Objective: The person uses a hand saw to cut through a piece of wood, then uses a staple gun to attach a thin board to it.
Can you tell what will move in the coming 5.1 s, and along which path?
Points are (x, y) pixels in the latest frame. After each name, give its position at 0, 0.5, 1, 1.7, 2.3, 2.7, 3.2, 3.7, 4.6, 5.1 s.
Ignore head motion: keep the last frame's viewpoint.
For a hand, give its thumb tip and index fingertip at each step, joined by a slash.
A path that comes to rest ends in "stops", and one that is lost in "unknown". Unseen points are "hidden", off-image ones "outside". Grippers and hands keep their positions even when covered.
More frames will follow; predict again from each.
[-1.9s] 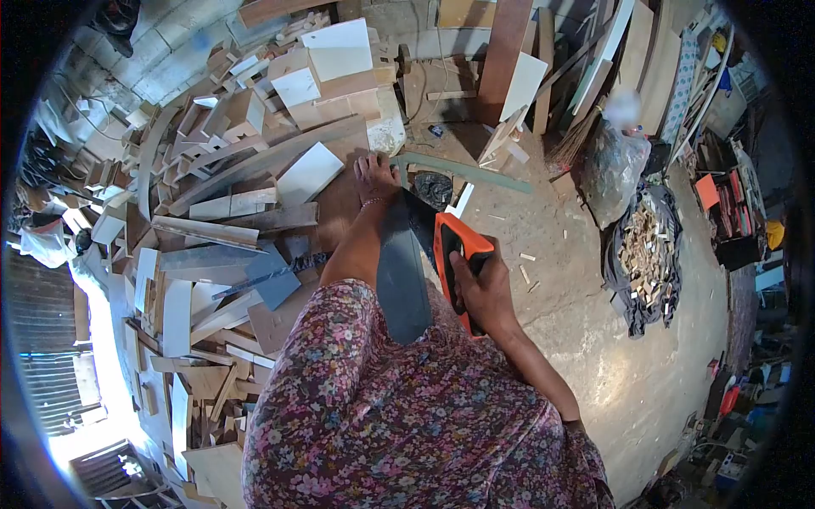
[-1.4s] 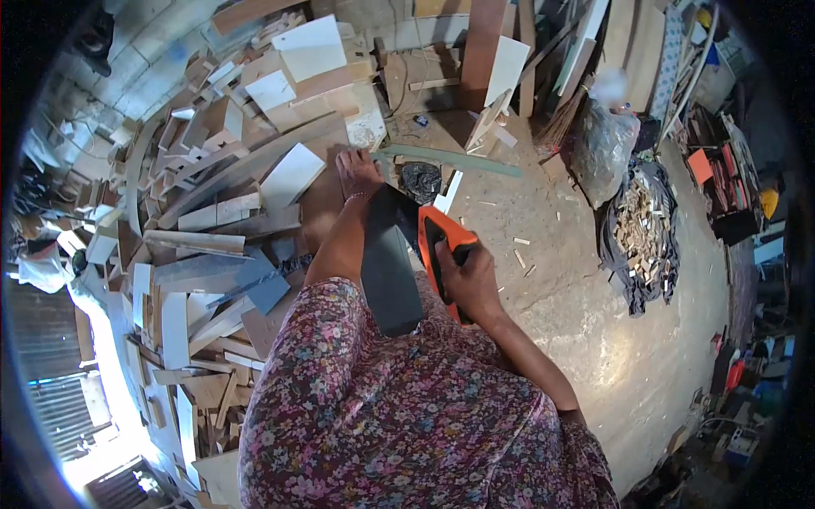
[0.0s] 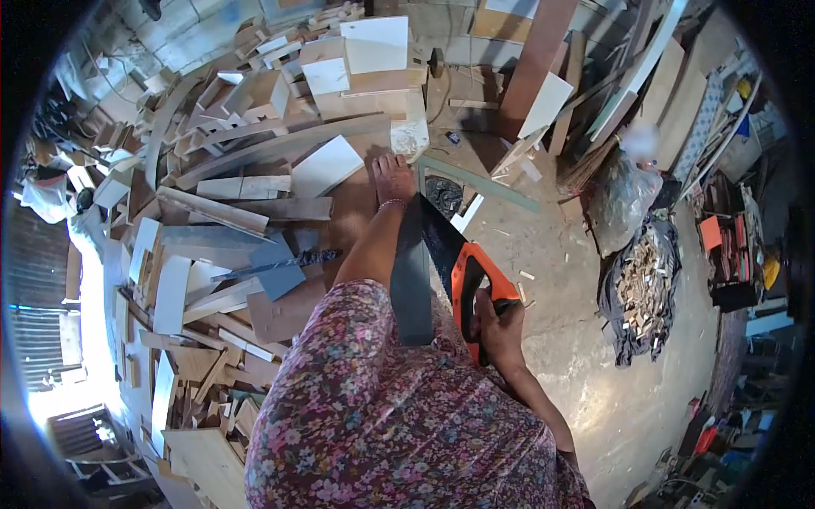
hand saw with orange and black handle: (463, 258) (443, 216) (444, 211) (444, 206) (446, 237) (462, 236) (474, 238) (456, 220) (453, 206) (443, 210)
right hand: (480, 292)/(481, 299) (450, 243)/(457, 245) (450, 235)/(455, 239) (445, 219)/(451, 230) (447, 267)/(455, 264) (466, 268)/(474, 264) (483, 261)/(482, 268) (454, 243)/(463, 237) (457, 224)/(459, 233) (437, 240)/(448, 233)

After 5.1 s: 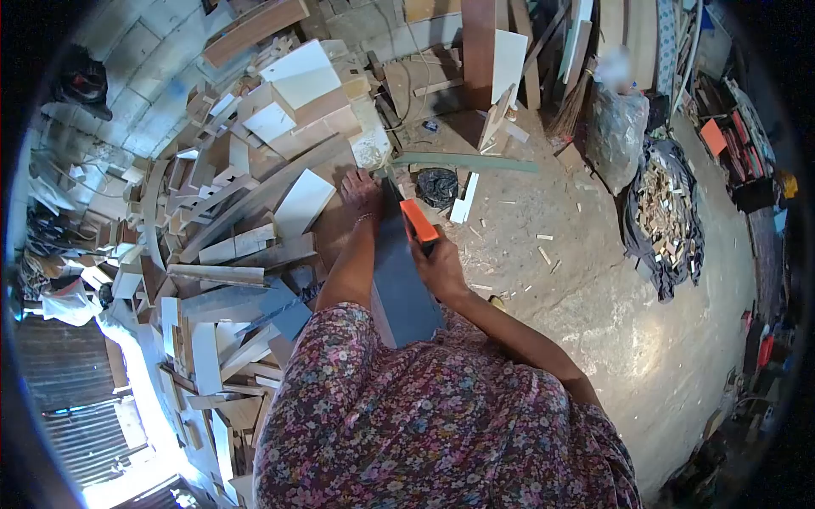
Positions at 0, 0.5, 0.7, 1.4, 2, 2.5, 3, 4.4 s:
hand saw with orange and black handle: (410, 213) (400, 197) (410, 211) (421, 221) (426, 233) (413, 215) (403, 197) (406, 213)
right hand: (413, 243)/(422, 233) (394, 206)/(405, 215) (411, 228)/(422, 226) (423, 244)/(439, 232) (431, 257)/(452, 245) (418, 235)/(430, 231) (403, 203)/(417, 210) (412, 239)/(426, 230)

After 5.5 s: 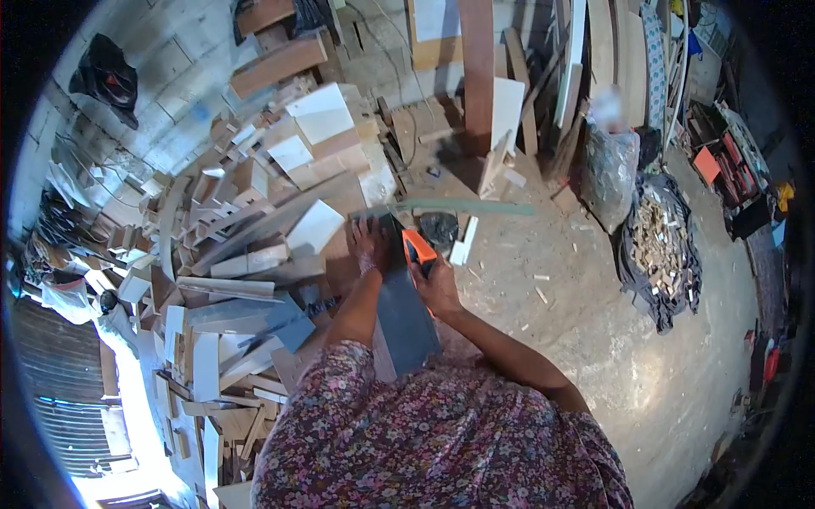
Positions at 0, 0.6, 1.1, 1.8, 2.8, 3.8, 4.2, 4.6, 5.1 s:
hand saw with orange and black handle: (410, 241) (415, 238) (413, 235) (410, 238) (403, 231) (407, 241) (406, 234) (402, 224) (412, 248)
right hand: (413, 263)/(425, 257) (418, 258)/(430, 250) (417, 255)/(429, 249) (415, 261)/(426, 254) (405, 248)/(417, 244) (409, 260)/(416, 263) (409, 243)/(422, 244) (395, 225)/(412, 227) (410, 265)/(429, 265)

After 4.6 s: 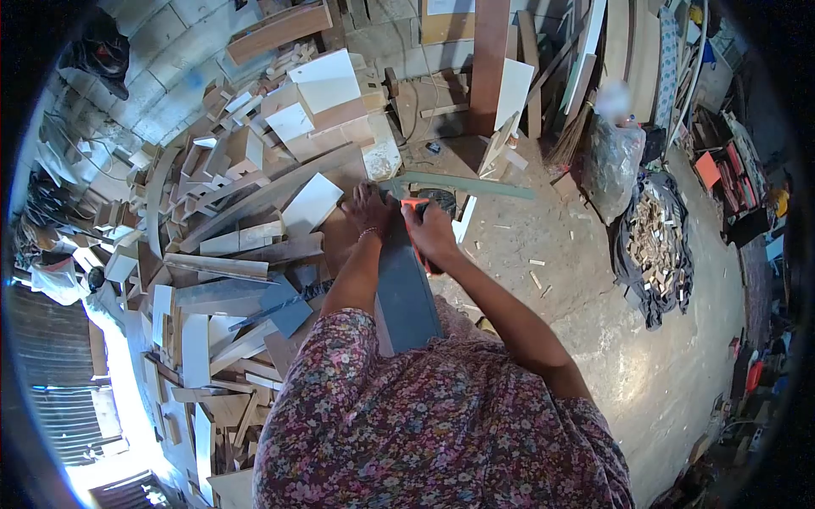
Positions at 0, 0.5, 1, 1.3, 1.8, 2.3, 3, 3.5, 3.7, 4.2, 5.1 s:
hand saw with orange and black handle: (411, 205) (426, 234) (417, 217) (419, 219) (414, 212) (428, 227) (425, 230) (414, 222) (424, 226) (417, 221) (415, 218)
right hand: (405, 206)/(422, 209) (424, 254)/(443, 252) (416, 226)/(432, 225) (418, 235)/(432, 234) (412, 222)/(428, 215) (434, 247)/(447, 243) (427, 250)/(443, 244) (417, 243)/(430, 235) (429, 244)/(443, 239) (420, 236)/(433, 234) (417, 237)/(428, 235)

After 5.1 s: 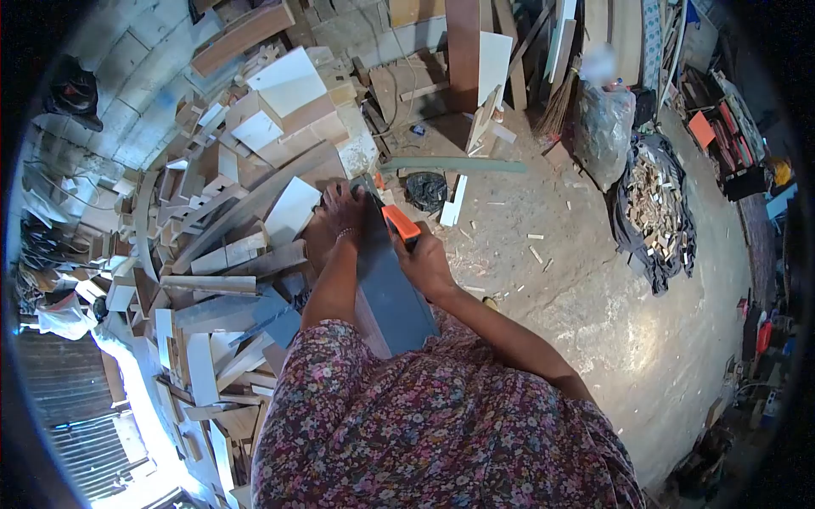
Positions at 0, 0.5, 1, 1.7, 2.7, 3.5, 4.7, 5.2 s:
hand saw with orange and black handle: (392, 216) (394, 212) (405, 232) (386, 220) (393, 222) (393, 221) (402, 240) (383, 220)
right hand: (397, 236)/(408, 232) (398, 232)/(411, 222) (413, 257)/(425, 247) (393, 240)/(403, 235) (402, 240)/(413, 234) (398, 243)/(409, 235) (411, 266)/(422, 258) (388, 243)/(398, 236)

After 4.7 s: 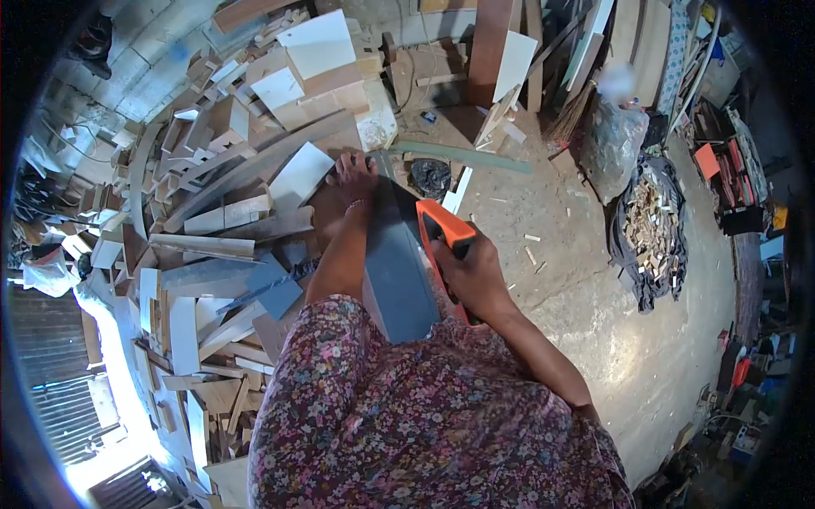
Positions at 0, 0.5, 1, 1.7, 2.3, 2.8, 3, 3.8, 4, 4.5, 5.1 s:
hand saw with orange and black handle: (429, 216) (404, 194) (434, 220) (415, 218) (416, 223) (401, 193) (404, 191) (410, 189) (411, 188) (417, 189) (426, 196)
right hand: (436, 244)/(446, 238) (407, 219)/(418, 213) (443, 251)/(450, 245) (416, 247)/(426, 242) (424, 256)/(434, 257) (400, 213)/(411, 210) (403, 218)/(413, 212) (408, 220)/(424, 212) (409, 219)/(424, 212) (414, 216)/(426, 209) (425, 222)/(436, 217)

